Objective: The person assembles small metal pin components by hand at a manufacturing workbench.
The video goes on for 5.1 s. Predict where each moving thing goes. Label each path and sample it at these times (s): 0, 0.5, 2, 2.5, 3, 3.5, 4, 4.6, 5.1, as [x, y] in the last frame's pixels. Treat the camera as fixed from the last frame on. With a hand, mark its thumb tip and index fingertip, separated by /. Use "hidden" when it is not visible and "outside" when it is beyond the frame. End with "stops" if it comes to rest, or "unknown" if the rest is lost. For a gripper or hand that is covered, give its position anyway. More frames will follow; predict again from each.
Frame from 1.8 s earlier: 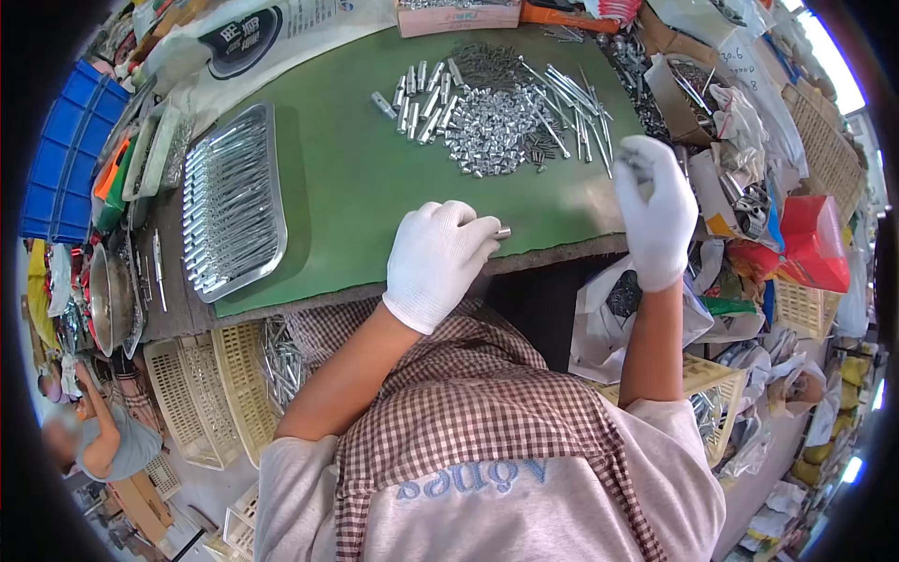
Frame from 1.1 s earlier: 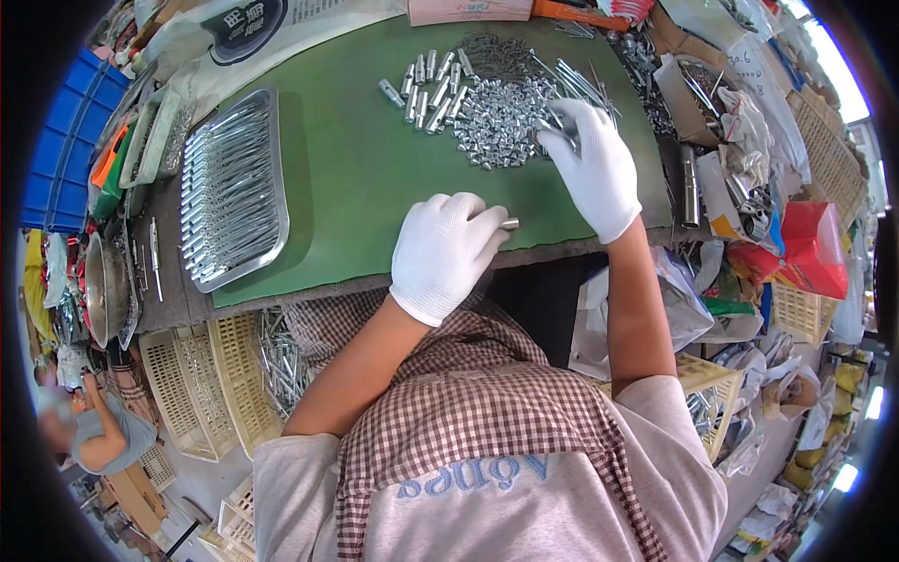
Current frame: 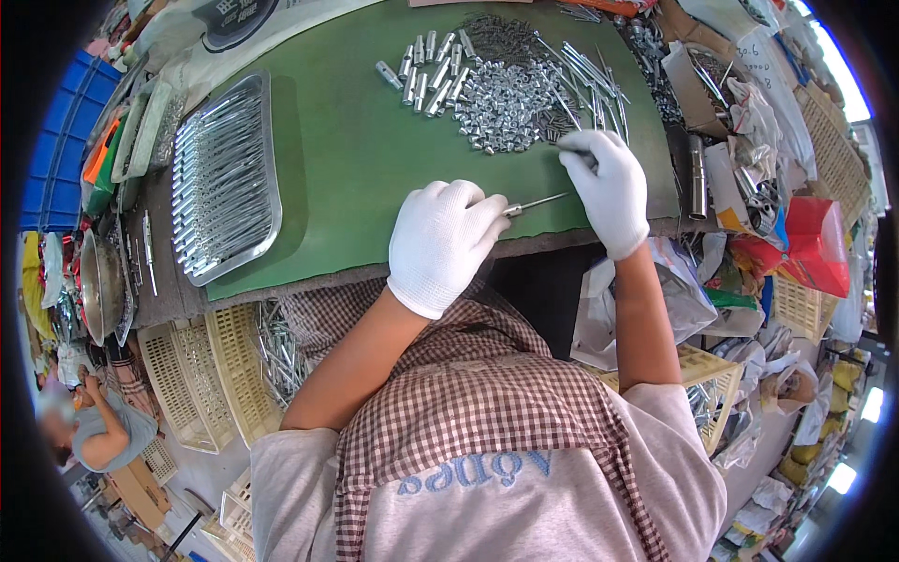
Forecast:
thick steel cylinder tool: [697, 177] [697, 177] [593, 195] [682, 159] [703, 179] stops
short silver metal barrel: [389, 76] [389, 76] [389, 76] [389, 76] [389, 76] [389, 76] [389, 76] [454, 151] [506, 218]
right hand: [564, 159]/[562, 149] [543, 204]/[531, 193] [586, 233]/[605, 172] [675, 180]/[698, 151] [591, 168]/[589, 147] [588, 164]/[583, 148] [580, 171]/[579, 156] [592, 143]/[593, 132] [640, 94]/[645, 89]

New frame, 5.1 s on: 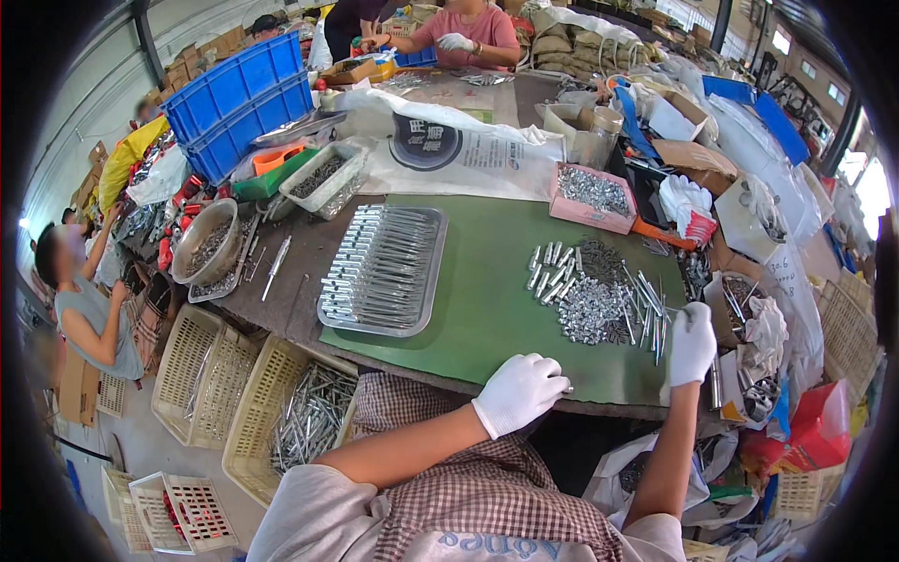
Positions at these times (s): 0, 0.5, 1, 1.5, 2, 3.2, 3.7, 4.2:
right hand: [682, 316]/[687, 312] [632, 384]/[638, 366] [601, 395]/[597, 385] [588, 389]/[586, 384] [625, 348]/[623, 342] [579, 389]/[580, 384] [575, 400]/[575, 388] [695, 393]/[712, 370]

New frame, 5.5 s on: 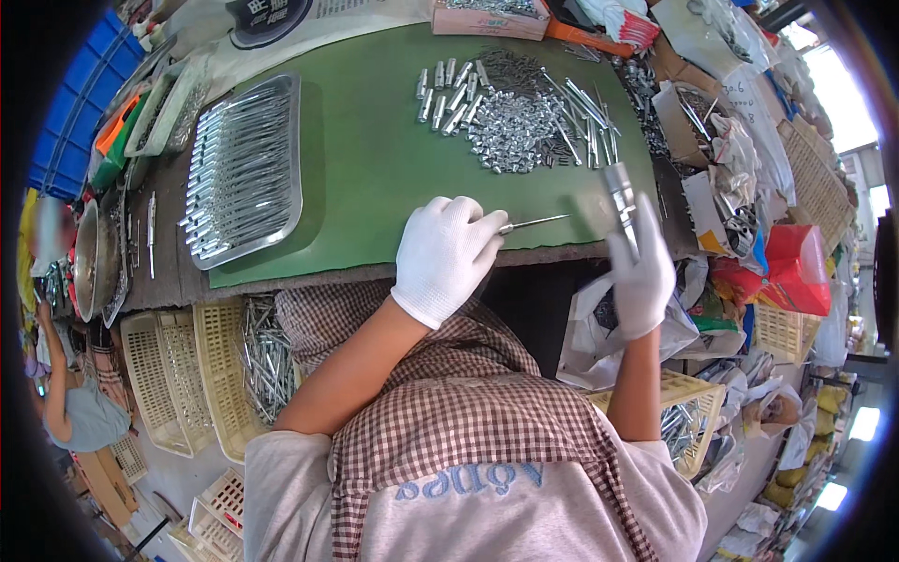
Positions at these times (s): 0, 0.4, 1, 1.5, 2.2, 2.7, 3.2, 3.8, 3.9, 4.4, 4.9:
thick steel cylinder tool: [622, 204] [648, 203] [681, 203] stops
short silver metal barrel: [426, 105] [426, 105] [426, 105] [426, 104] [428, 102] [465, 155] [508, 221] [507, 221] [510, 221] [510, 224] hidden
thin steel pin: hidden hidden hidden hidden [601, 176] [543, 213] [535, 220] [542, 215] [546, 214] [529, 220] hidden
left hand: [496, 242]/[499, 223] [502, 237]/[497, 233] [207, 227]/[203, 215] [280, 202]/[285, 184] [414, 113]/[416, 101] [498, 224]/[500, 210] [493, 232]/[496, 219] [496, 231]/[499, 219] [498, 230]/[499, 218] [499, 237]/[500, 222] [497, 231]/[480, 234]
right hand: [614, 235]/[644, 195] [630, 170]/[637, 163] [632, 159]/[639, 156] [637, 183]/[639, 169] [613, 189]/[613, 177] [574, 222]/[565, 212] [555, 226]/[554, 219] [568, 172]/[569, 165] [568, 170]/[569, 165] [528, 221]/[521, 203] [512, 228]/[510, 216]

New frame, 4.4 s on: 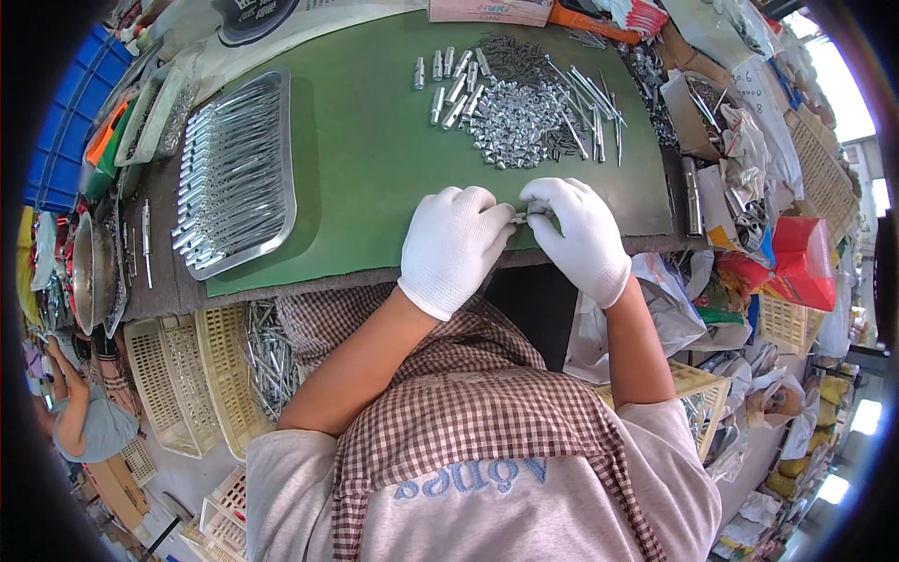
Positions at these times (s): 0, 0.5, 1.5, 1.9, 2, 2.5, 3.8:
thin steel pin: [537, 214] hidden hidden hidden [548, 199] [555, 213] hidden
left hand: [505, 231]/[506, 215] [503, 225]/[486, 229] [510, 218]/[505, 209] [506, 214]/[503, 204] [506, 214]/[503, 204] [512, 228]/[509, 221] [485, 229]/[480, 221]
right hand: [536, 215]/[528, 196] [519, 221]/[517, 209] [531, 215]/[528, 207] [538, 217]/[541, 215] [601, 196]/[607, 198] [665, 210]/[692, 177] [625, 132]/[636, 129]

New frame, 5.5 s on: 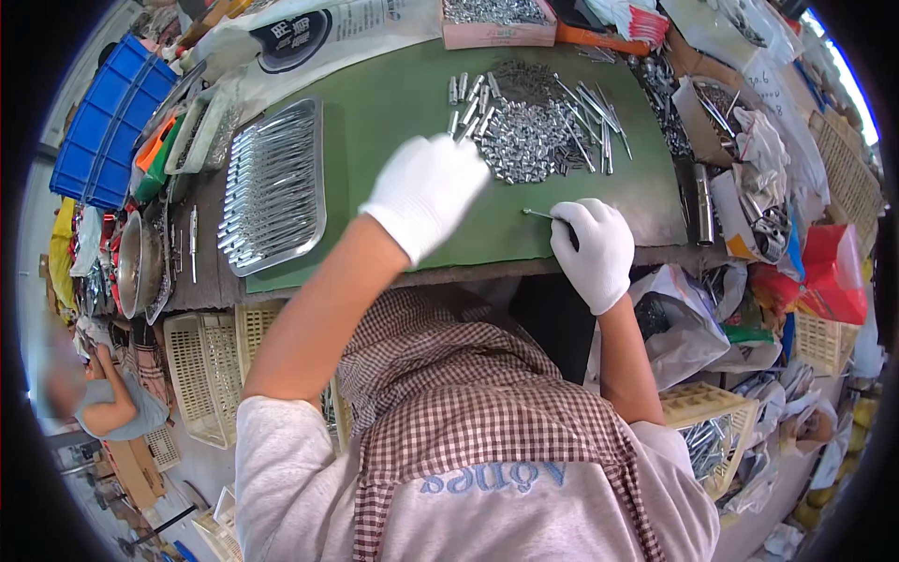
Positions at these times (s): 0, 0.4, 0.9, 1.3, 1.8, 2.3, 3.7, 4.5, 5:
left hand: [451, 177]/[459, 168] [499, 244]/[499, 228] [503, 241]/[503, 224] [504, 245]/[507, 227] [506, 247]/[509, 230] [508, 244]/[511, 227] [543, 238]/[532, 232] [243, 207]/[247, 200] [252, 200]/[240, 195]
right hand: [563, 220]/[562, 215] [562, 233]/[560, 227] [564, 231]/[560, 224] [562, 227]/[557, 220] [580, 179]/[580, 173] [563, 197]/[567, 189] [578, 189]/[575, 177] [579, 201]/[576, 189] [574, 201]/[571, 187]

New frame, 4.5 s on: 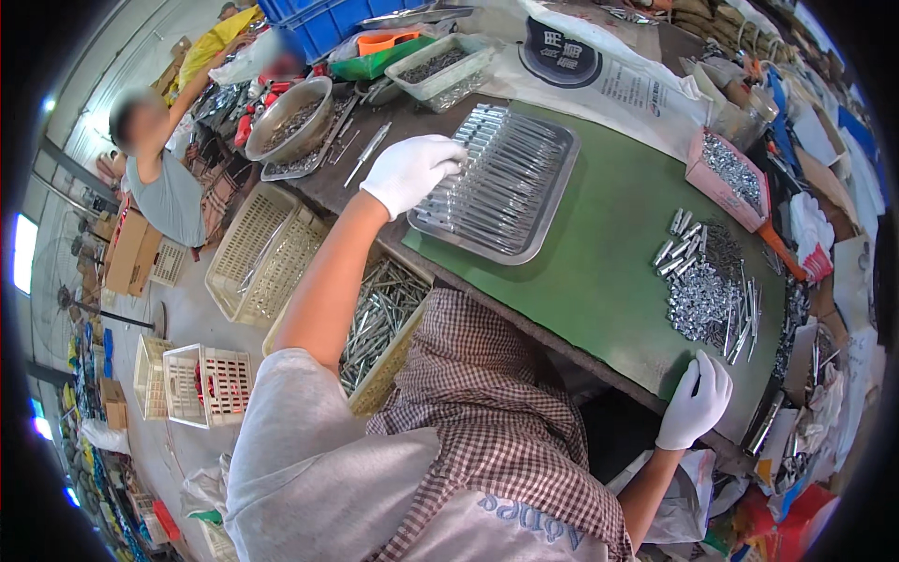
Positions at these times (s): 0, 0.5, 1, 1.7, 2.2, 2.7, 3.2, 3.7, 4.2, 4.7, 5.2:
short silver metal barrel: hidden hidden hidden [657, 317] [649, 364] [653, 363] stops
thin steel pin: hidden hidden hidden hidden [757, 322] [679, 385] [666, 378] [673, 382] [669, 381] [666, 380] [663, 372]
left hand: [456, 167]/[460, 162] [463, 166]/[450, 150] [563, 206]/[570, 182] [636, 309]/[651, 301] [635, 367]/[640, 359] [637, 368]/[648, 357] [639, 372]/[646, 361] [652, 371]/[649, 364] [643, 369]/[643, 365] [634, 368]/[642, 359] [633, 367]/[644, 357]
right hand: [698, 365]/[702, 355] [695, 362]/[700, 351] [687, 359]/[693, 350] [719, 356]/[723, 351] [758, 329]/[763, 331] [697, 396]/[697, 389] [675, 395]/[675, 387] [686, 393]/[687, 386] [681, 394]/[683, 388] [675, 392]/[679, 384] [673, 381]/[675, 376]

